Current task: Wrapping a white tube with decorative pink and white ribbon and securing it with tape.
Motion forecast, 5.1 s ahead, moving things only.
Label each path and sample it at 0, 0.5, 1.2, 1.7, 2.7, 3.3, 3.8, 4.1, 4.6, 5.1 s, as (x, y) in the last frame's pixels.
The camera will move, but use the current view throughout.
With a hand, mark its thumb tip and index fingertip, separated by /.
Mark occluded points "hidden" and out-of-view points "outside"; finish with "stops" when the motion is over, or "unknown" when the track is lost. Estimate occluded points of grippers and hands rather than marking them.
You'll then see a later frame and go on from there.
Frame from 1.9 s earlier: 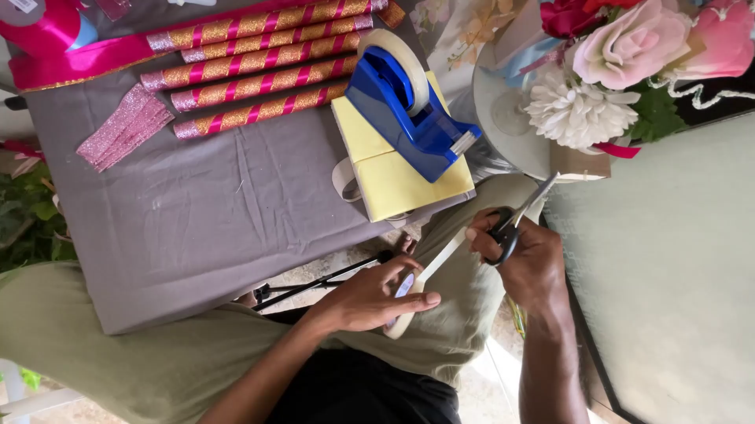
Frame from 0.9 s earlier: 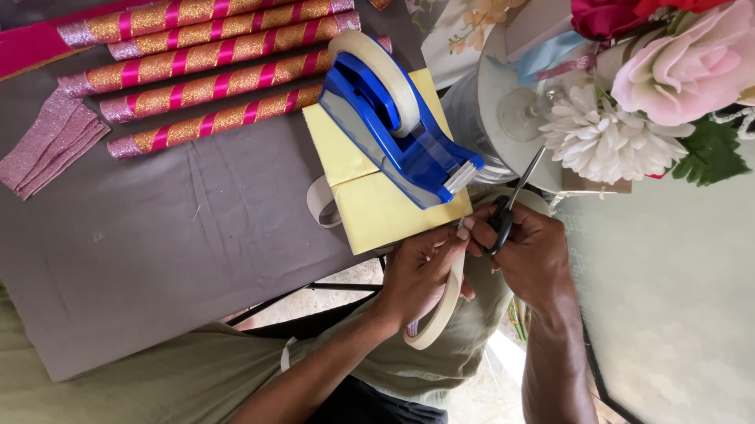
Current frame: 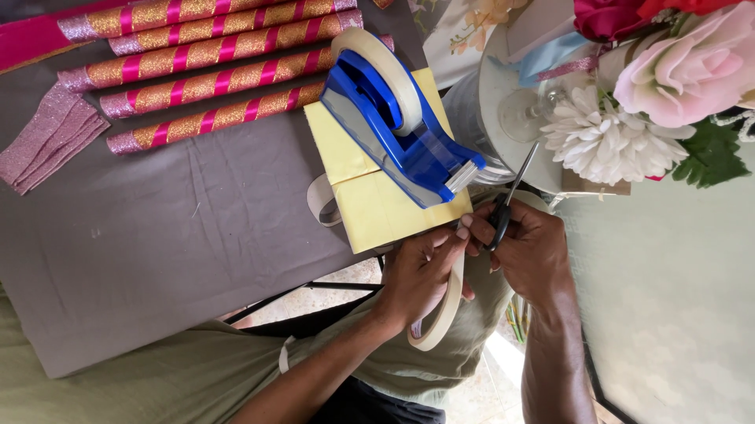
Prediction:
black-handled scissors: (506, 204) (511, 208) (529, 249) (525, 244) (517, 241) (535, 244) (497, 235) (475, 233) (475, 232) (533, 258)
right hand: (467, 221)/(478, 219) (479, 225)/(493, 229) (540, 272)/(569, 283) (529, 269)/(567, 279) (532, 262)/(538, 279) (545, 276)/(543, 282) (486, 269)/(481, 245) (462, 263)/(477, 253) (462, 263)/(479, 255) (528, 284)/(548, 295)

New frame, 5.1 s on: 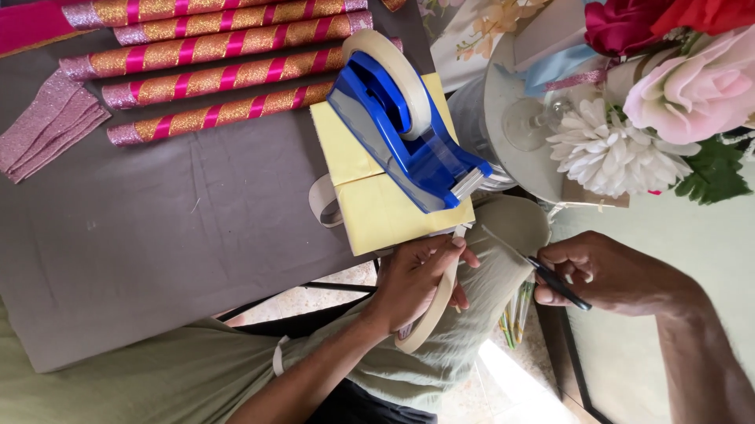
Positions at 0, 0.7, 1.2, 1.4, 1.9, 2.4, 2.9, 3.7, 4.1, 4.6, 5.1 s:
black-handled scissors: (538, 267) (520, 260) (518, 258) (518, 258) (529, 255) (512, 257) (471, 247) (525, 278) (522, 265) (516, 261) (515, 259)
left hand: (461, 245)/(472, 267) (462, 246)/(473, 270) (461, 247)/(473, 270) (461, 249)/(473, 271) (460, 260)/(468, 285) (456, 246)/(468, 262) (459, 242)/(469, 267) (455, 249)/(470, 270) stops
right hand: (532, 294)/(552, 305) (525, 284)/(553, 297) (516, 280)/(560, 292) (517, 280)/(560, 291) (538, 284)/(561, 291) (498, 298)/(487, 253) (471, 271)/(491, 260) (522, 314)/(537, 310) (524, 292)/(554, 302) (517, 286)/(552, 294) (514, 282)/(549, 292)

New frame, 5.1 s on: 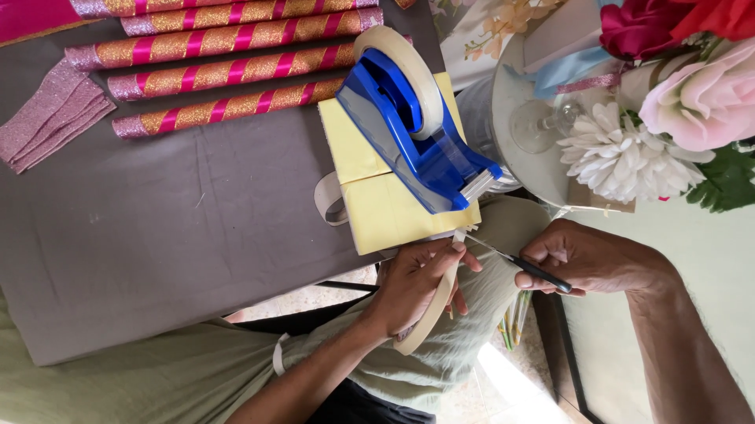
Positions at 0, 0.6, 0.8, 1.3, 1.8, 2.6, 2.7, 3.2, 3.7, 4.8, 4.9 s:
roll of cream tape: (426, 314) (420, 326) (407, 330) (396, 350) (400, 355) (401, 355) (401, 353) (412, 352) (412, 348) (418, 341) (418, 342)
black-handled scissors: (519, 263) (520, 269) (519, 276) (513, 327) (511, 337) (507, 338) (506, 345) (500, 288) (505, 270) (518, 230) (530, 231)
left hand: (461, 250)/(475, 274) (459, 266)/(467, 292) (452, 275)/(460, 302) (444, 295)/(448, 305) (442, 306)/(450, 308) (445, 308)/(449, 310) (441, 305)/(447, 308) (451, 301)/(452, 293) (449, 287)/(455, 283) (444, 275)/(461, 300) (446, 274)/(461, 300)
right hand: (518, 285)/(553, 296) (524, 294)/(546, 302) (526, 311)/(531, 312) (515, 374)/(535, 364) (514, 384)/(533, 373) (514, 383)/(525, 373) (515, 393)/(531, 372) (469, 301)/(474, 293) (475, 280)/(483, 275) (496, 236)/(505, 239) (502, 238)/(508, 243)

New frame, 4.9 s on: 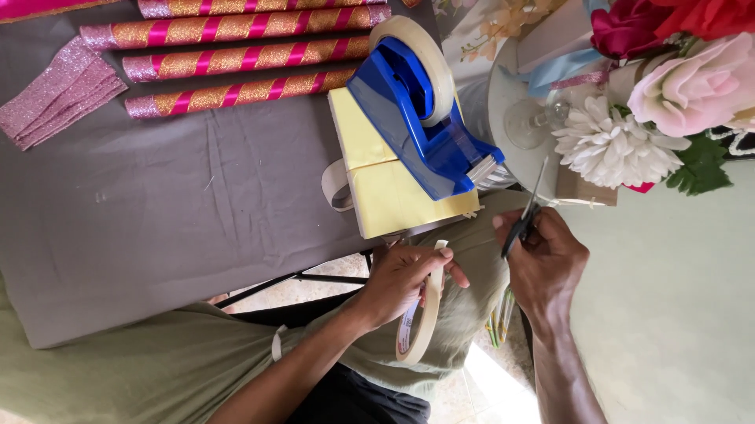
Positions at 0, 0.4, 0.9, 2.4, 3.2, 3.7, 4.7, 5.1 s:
roll of cream tape: (420, 318) (420, 326) (412, 303) (422, 287) (424, 288) (422, 288) (422, 289) (417, 297)
black-handled scissors: (526, 212) (487, 244) (482, 229) (482, 239) (514, 257) (509, 253) (505, 249) (511, 255)
left hand: (447, 252)/(461, 277) (460, 268)/(453, 306) (454, 247)/(436, 286) (449, 233)/(447, 257) (452, 228)/(460, 254) (453, 228)/(459, 264) (453, 229)/(458, 264) (454, 240)/(455, 275)
right hand: (499, 219)/(505, 225) (460, 262)/(465, 254) (459, 235)/(465, 241) (455, 246)/(464, 250) (517, 284)/(537, 291) (506, 272)/(540, 284) (503, 266)/(539, 278) (521, 284)/(534, 286)

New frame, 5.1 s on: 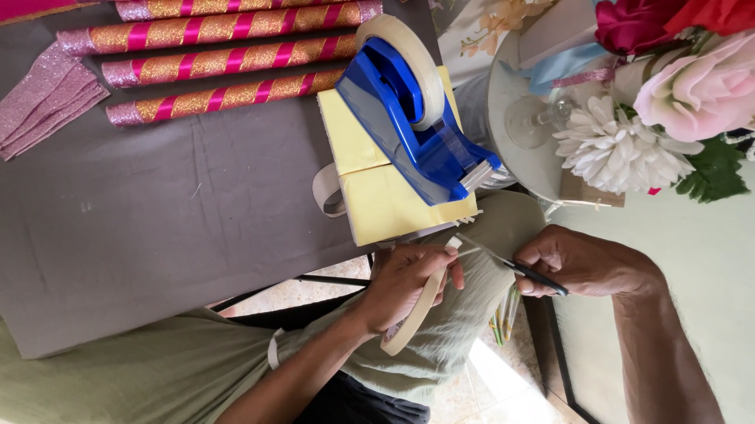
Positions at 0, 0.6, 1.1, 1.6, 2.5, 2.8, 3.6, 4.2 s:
black-handled scissors: (513, 266) (492, 256) (476, 248) (509, 270) (502, 262) (502, 260) (511, 262) (474, 251)
left hand: (452, 253)/(454, 290) (448, 229)/(460, 261) (443, 236)/(456, 266) (445, 239)/(453, 270) (445, 242)/(453, 273) (445, 240)/(453, 274) (437, 247)/(452, 267) (442, 231)/(457, 259)
right hand: (523, 297)/(536, 300) (472, 294)/(481, 267) (456, 276)/(474, 264) (511, 303)/(529, 310) (498, 282)/(537, 295) (499, 279)/(538, 292) (515, 303)/(534, 295) (455, 290)/(466, 268)

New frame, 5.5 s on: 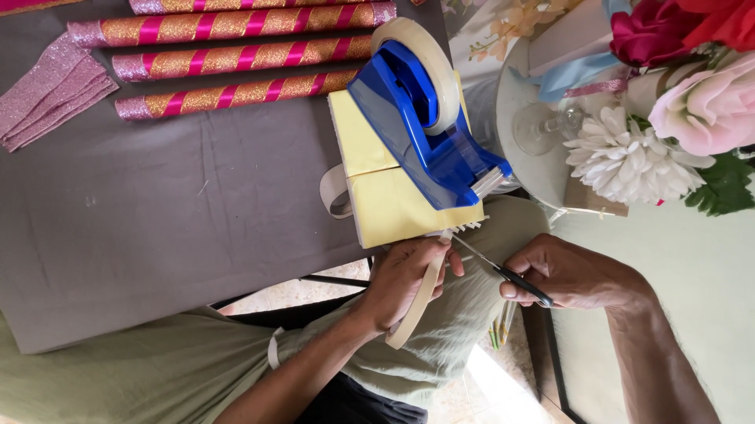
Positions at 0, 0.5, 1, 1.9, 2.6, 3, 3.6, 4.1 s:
roll of cream tape: (415, 305) (414, 305) (411, 311) (393, 340) (390, 341) (392, 339) (399, 341) (407, 337)
black-handled scissors: (504, 272) (499, 271) (499, 273) (500, 332) (494, 332) (494, 331) (516, 287) (504, 280)
left hand: (445, 243)/(457, 272) (442, 243)/(455, 272) (445, 251)/(454, 284) (431, 294)/(438, 301) (432, 296)/(437, 301) (432, 298)/(434, 302) (437, 297)/(448, 294) (446, 294)/(452, 286)
right hand: (497, 295)/(535, 308) (492, 290)/(528, 304) (492, 295)/(531, 305) (498, 374)/(515, 370) (497, 377)/(516, 362) (495, 374)/(523, 358) (477, 307)/(478, 291) (466, 283)/(475, 279)

